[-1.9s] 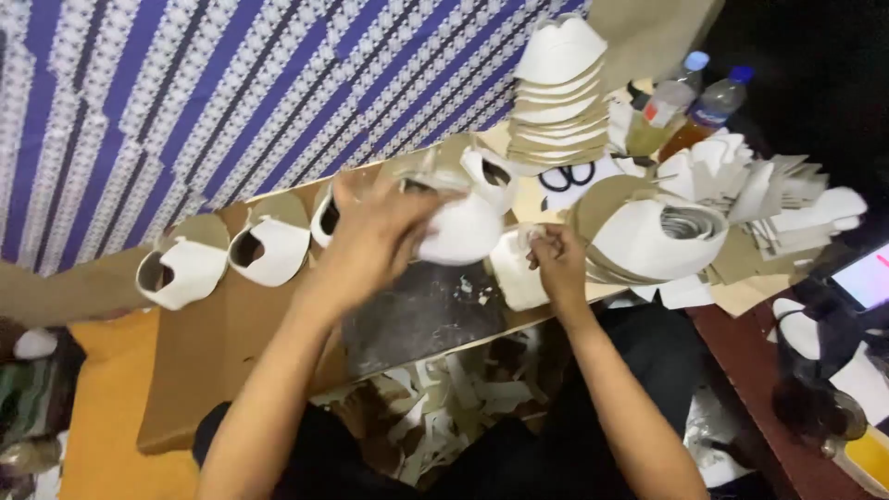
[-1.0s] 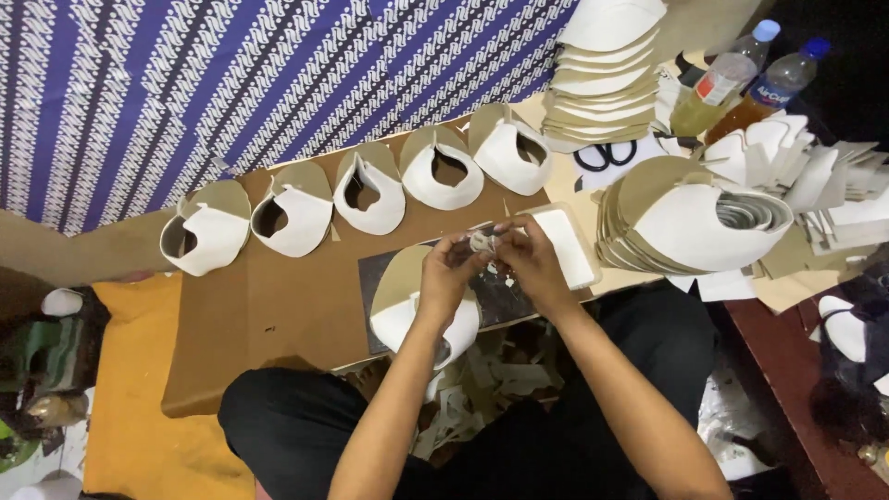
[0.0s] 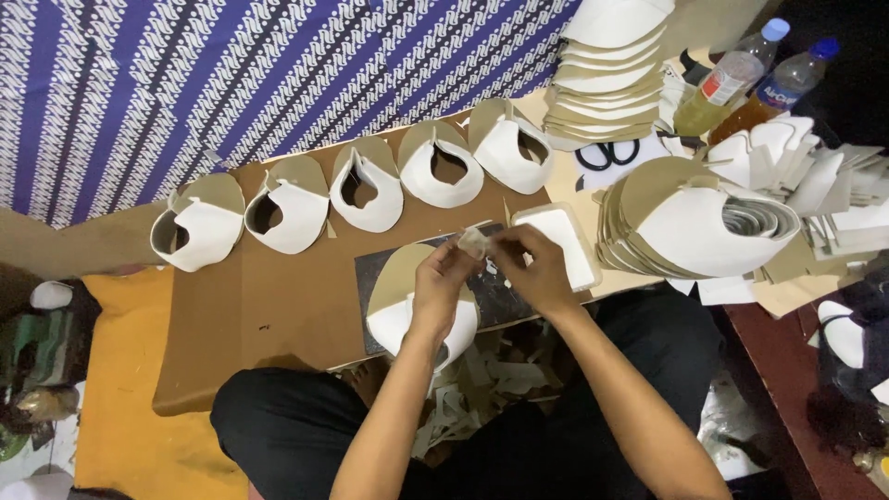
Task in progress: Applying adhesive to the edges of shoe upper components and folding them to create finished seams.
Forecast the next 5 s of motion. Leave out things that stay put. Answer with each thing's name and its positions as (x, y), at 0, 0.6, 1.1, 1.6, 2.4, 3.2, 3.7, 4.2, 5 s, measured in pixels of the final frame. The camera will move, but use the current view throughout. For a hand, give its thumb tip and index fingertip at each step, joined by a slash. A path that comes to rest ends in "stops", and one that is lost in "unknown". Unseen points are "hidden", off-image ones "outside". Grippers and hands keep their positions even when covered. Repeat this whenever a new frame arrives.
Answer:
small beige glue sponge: (474, 243) (475, 244) (474, 250) (467, 242) (476, 239) (464, 257) (462, 267) (478, 246) (471, 248)
left hand: (474, 256)/(469, 240) (466, 252)/(460, 253) (465, 251)/(465, 243) (470, 243)/(452, 244) (483, 252)/(465, 243) (464, 247)/(453, 254) (458, 250)/(448, 247) (478, 264)/(471, 258) (464, 258)/(466, 259)
right hand: (494, 249)/(493, 239) (496, 244)/(489, 242) (493, 254)/(488, 240) (487, 252)/(489, 245) (480, 251)/(479, 245) (467, 277)/(477, 249) (469, 285)/(461, 264) (489, 253)/(493, 238) (473, 263)/(479, 241)

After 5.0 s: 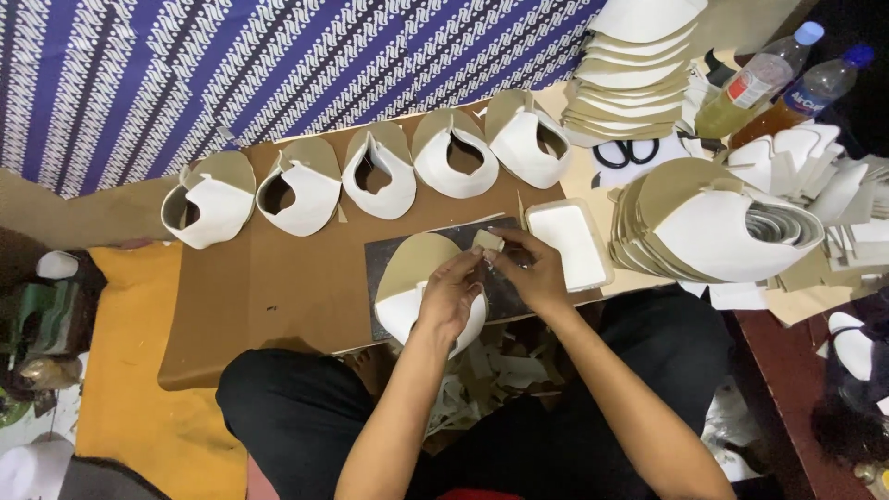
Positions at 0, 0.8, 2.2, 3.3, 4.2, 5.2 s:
white and tan shoe upper: (422, 289) (419, 302) (452, 266) (453, 265) (452, 269) (445, 270)
small beige glue sponge: (488, 242) (464, 273) hidden (563, 234) (573, 275) (466, 266)
left hand: (480, 251)/(481, 253) (396, 281)/(402, 286) (443, 266)/(444, 249) (478, 304)/(473, 266) (475, 303)/(455, 266) (467, 319)/(430, 251)
right hand: (488, 257)/(496, 235) (467, 275)/(461, 268) (498, 269)/(505, 267) (563, 235)/(563, 230) (579, 284)/(576, 273) (464, 269)/(468, 263)

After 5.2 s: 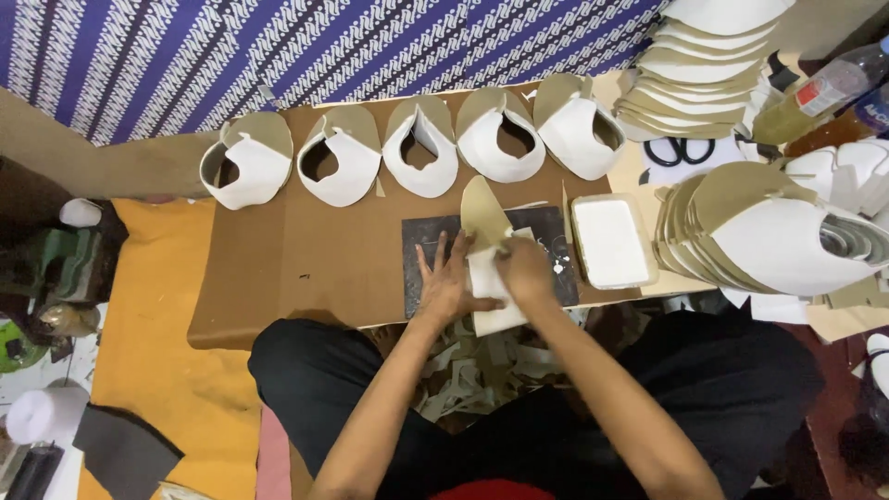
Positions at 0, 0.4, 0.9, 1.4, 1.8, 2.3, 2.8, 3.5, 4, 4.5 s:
small beige glue sponge: (501, 251) (512, 249) (528, 290) (522, 297) (493, 253) (486, 262) (479, 271) (513, 292) (508, 292) (471, 285)
left hand: (499, 306)/(466, 233) (497, 309)/(490, 244) (497, 308)/(486, 243) (498, 309)/(486, 243) (497, 319)/(476, 241) (499, 316)/(467, 236) stops
right hand: (499, 254)/(503, 249) (515, 259)/(510, 250) (540, 284)/(526, 292) (529, 295)/(523, 298) (492, 250)/(492, 255) (471, 263)/(469, 265) (485, 268)/(482, 276) (516, 295)/(514, 292) (512, 291)/(506, 291) (475, 280)/(474, 285)

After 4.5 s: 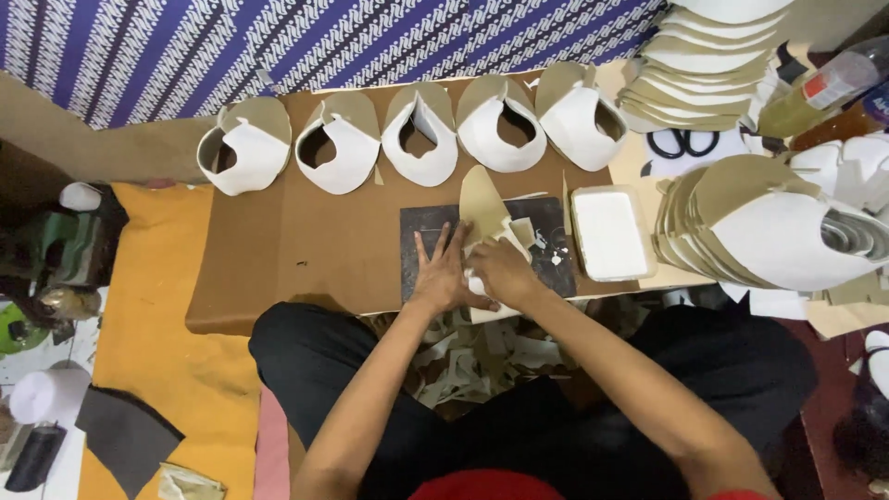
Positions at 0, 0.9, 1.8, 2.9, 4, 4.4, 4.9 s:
white and tan shoe upper: (492, 242) (492, 240) (494, 245) (478, 220) (480, 209) stops
small beige glue sponge: (469, 272) (509, 300) (522, 249) (610, 214) (501, 246) (510, 274) (509, 280)
left hand: (493, 303)/(464, 223) (496, 305)/(468, 223) (506, 295)/(455, 244) (466, 223)/(447, 199) (480, 270)/(483, 250) stops
right hand: (473, 268)/(472, 272) (513, 302)/(509, 301) (521, 258)/(521, 245) (616, 223)/(615, 215) (504, 252)/(499, 244) (510, 278)/(506, 269) (509, 286)/(508, 273)

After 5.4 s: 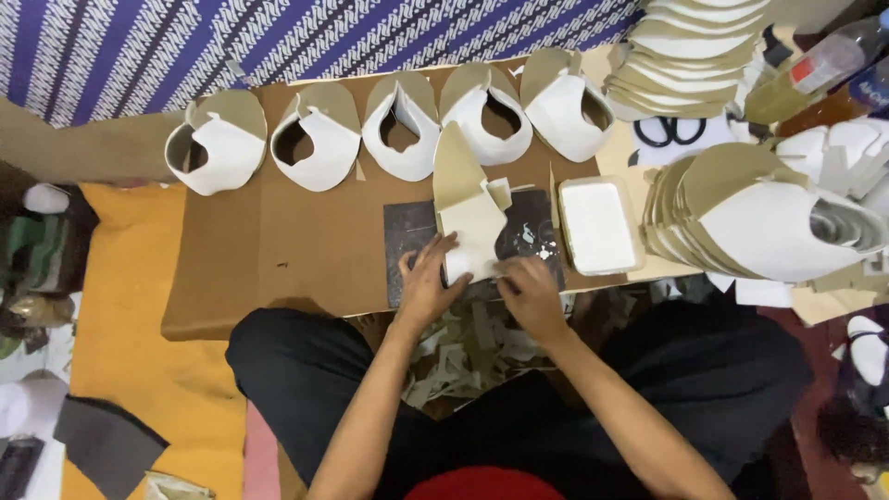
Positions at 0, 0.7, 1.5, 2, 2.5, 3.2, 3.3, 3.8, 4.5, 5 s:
white and tan shoe upper: (467, 207) (465, 204) (467, 208) (465, 207) (464, 207) (472, 203) (474, 203) (451, 233) (453, 221) (458, 219)
small beige glue sponge: (497, 274) (460, 248) (504, 230) (500, 211) (486, 203) (507, 276) (518, 267) (511, 276) (601, 224) (613, 256)
left hand: (470, 276)/(459, 244) (472, 277)/(439, 227) (470, 276)/(455, 228) (469, 277)/(454, 230) (469, 276)/(449, 226) (483, 281)/(448, 268) (476, 279)/(451, 272) (472, 253)/(459, 248) (494, 259)/(491, 233) (497, 270)/(496, 245)
right hand: (496, 277)/(496, 271) (469, 245)/(465, 251) (505, 230)/(504, 223) (499, 211)/(500, 205) (484, 210)/(487, 202) (514, 277)/(508, 272) (521, 273)/(520, 260) (512, 280)/(509, 262) (600, 236)/(605, 225) (609, 262)/(616, 255)

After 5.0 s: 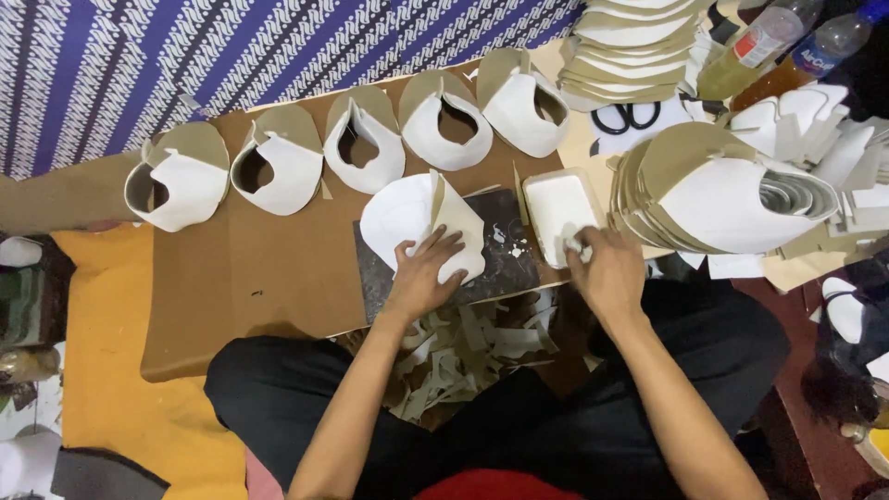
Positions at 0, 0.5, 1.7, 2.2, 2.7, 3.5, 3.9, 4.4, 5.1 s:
white and tan shoe upper: (424, 226) (419, 225) (424, 224) (420, 271) (436, 263) (438, 266) (431, 265) (436, 262) (440, 260)
small beige glue sponge: (576, 244) (473, 250) (529, 220) (487, 250) (475, 244) (579, 211) (567, 208) (576, 219) (574, 252)
left hand: (467, 271)/(465, 247) (463, 272)/(459, 244) (449, 263)/(431, 259) (415, 218)/(398, 209) (421, 216)/(408, 207) (449, 238)/(446, 223) (453, 251)/(437, 225) (451, 277)/(439, 237) (456, 266)/(426, 247)
right hand: (573, 251)/(579, 244) (476, 253)/(471, 244) (532, 223)/(535, 212) (492, 249)/(486, 237) (472, 245)/(471, 233) (578, 218)/(579, 208) (568, 216)/(567, 208) (580, 227)/(583, 218) (576, 263)/(579, 254)

